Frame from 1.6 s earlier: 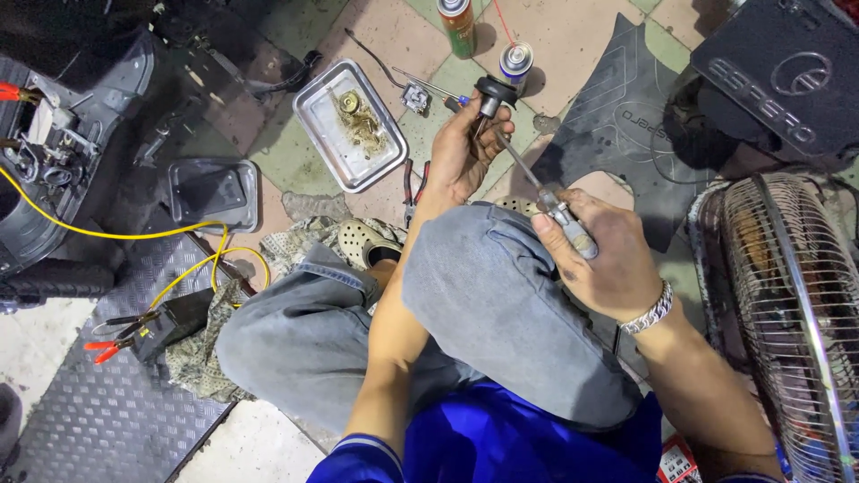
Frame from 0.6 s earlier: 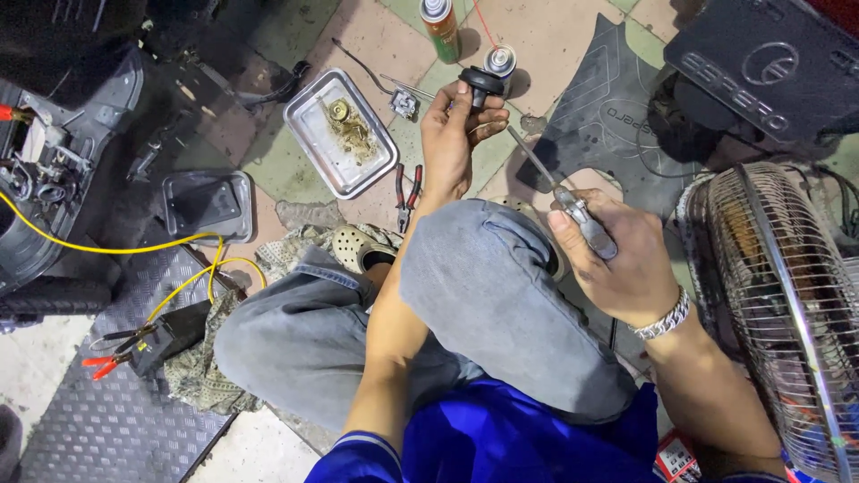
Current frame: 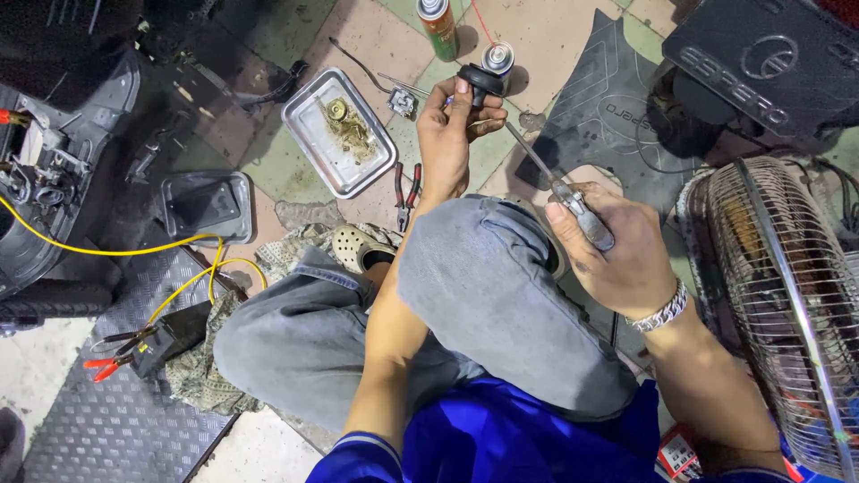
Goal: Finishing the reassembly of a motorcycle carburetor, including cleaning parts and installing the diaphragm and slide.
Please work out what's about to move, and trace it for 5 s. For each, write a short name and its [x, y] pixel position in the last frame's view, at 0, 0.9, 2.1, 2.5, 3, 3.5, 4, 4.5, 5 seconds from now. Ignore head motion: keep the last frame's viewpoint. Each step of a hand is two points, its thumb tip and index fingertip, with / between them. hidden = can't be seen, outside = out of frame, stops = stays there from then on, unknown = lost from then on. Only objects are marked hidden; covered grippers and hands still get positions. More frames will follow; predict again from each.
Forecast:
black diaphragm slide with needle: [479, 83] [472, 102] [472, 107] [441, 133] [377, 155] [350, 145] [252, 225] [220, 275] [198, 263]
metal air blow gun: [569, 199] [562, 167] [554, 185] [554, 185] [554, 185] hidden hidden hidden hidden
left hand: [461, 86]/[471, 81] [459, 119]/[460, 92] [476, 126]/[463, 105] [440, 154]/[430, 131] [361, 202]/[326, 177] [307, 233]/[277, 214] [243, 416]/[233, 418] [200, 305]/[184, 292] [193, 279]/[176, 270]
right hand: [552, 209]/[558, 216] [554, 184]/[566, 162] [542, 139]/[547, 123] [467, 162]/[449, 124] [415, 167]/[414, 144] [362, 163]/[363, 136] [273, 239]/[251, 213] [260, 274]/[238, 260] [221, 264]/[188, 235]

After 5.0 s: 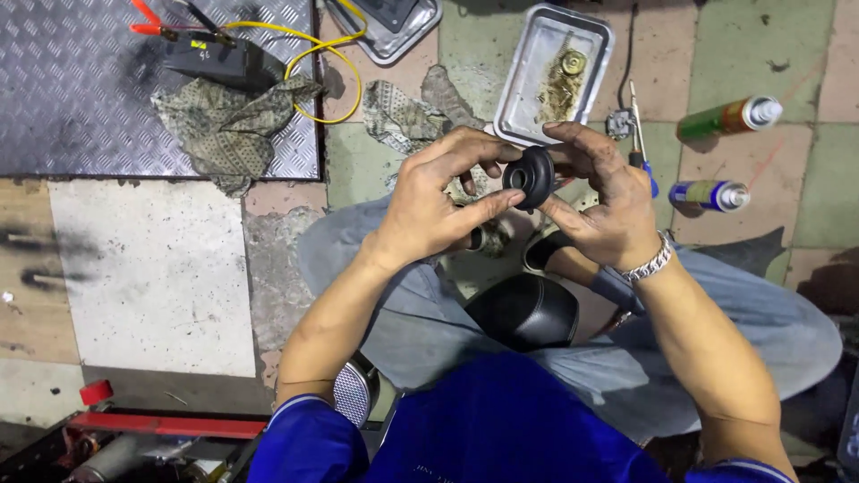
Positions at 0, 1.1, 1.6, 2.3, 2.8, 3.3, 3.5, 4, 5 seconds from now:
black diaphragm slide with needle: [530, 177] [344, 112] [344, 114] [560, 222] [580, 289] [577, 288] [569, 283] [550, 280] [551, 285]
metal carburetor body: hidden hidden outside [678, 238] [660, 252] [672, 253] [661, 250] [663, 257] [679, 282]
left hand: [517, 198]/[511, 159] [329, 136]/[326, 109] [326, 144]/[319, 110] [539, 252]/[525, 195] [569, 321]/[545, 259] [566, 317]/[542, 259] [559, 312]/[535, 259] [540, 307]/[518, 257] [544, 313]/[521, 262]

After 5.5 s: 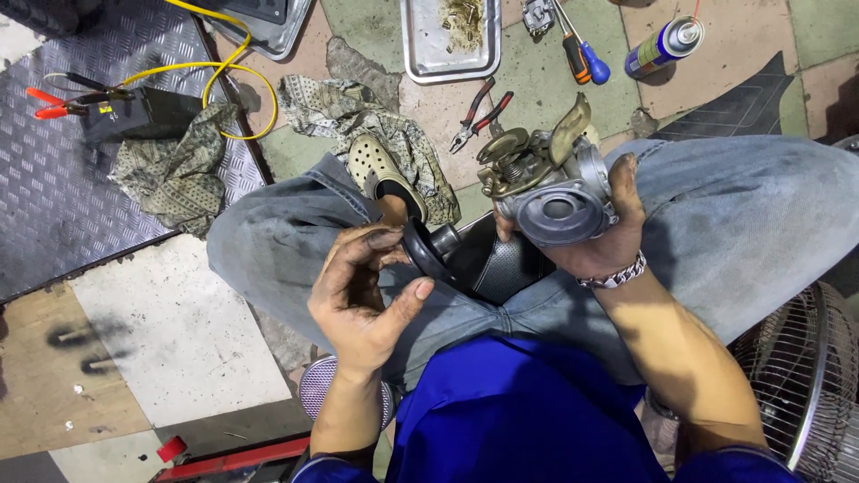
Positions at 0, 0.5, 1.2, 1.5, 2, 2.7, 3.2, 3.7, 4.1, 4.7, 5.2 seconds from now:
metal carburetor body: [550, 190] [542, 187] [550, 169] [549, 171] [549, 168] [545, 170] [534, 171] [540, 167] [539, 171] [541, 176] [552, 177]
right hand: [638, 163]/[559, 142] [617, 178]/[559, 157] [548, 217]/[584, 136] [539, 219]/[589, 141] [545, 210]/[590, 142] [585, 184]/[571, 149] [570, 179]/[555, 147] [508, 197]/[567, 133] [541, 215]/[573, 128] [571, 218]/[571, 139] [518, 221]/[579, 140]

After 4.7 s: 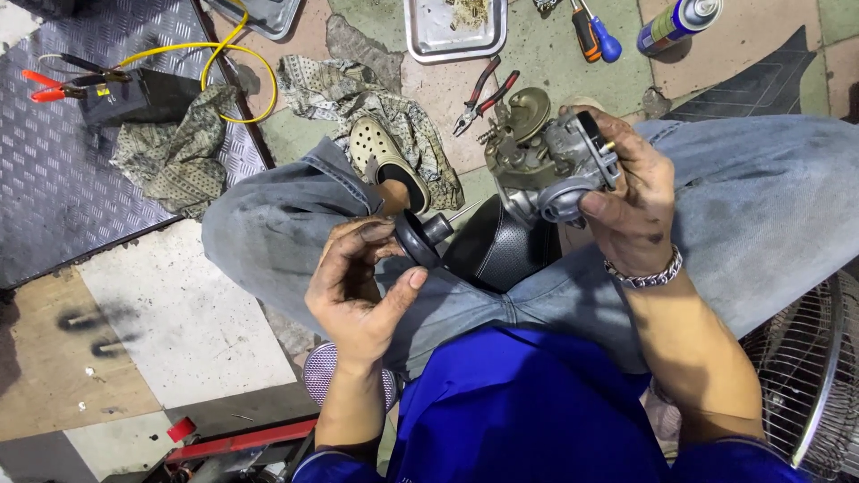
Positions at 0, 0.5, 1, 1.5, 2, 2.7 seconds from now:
right hand: [584, 206]/[586, 120] [528, 210]/[594, 122] [525, 193]/[596, 131] [524, 199]/[589, 139] [523, 201]/[587, 141] [521, 199]/[582, 143]

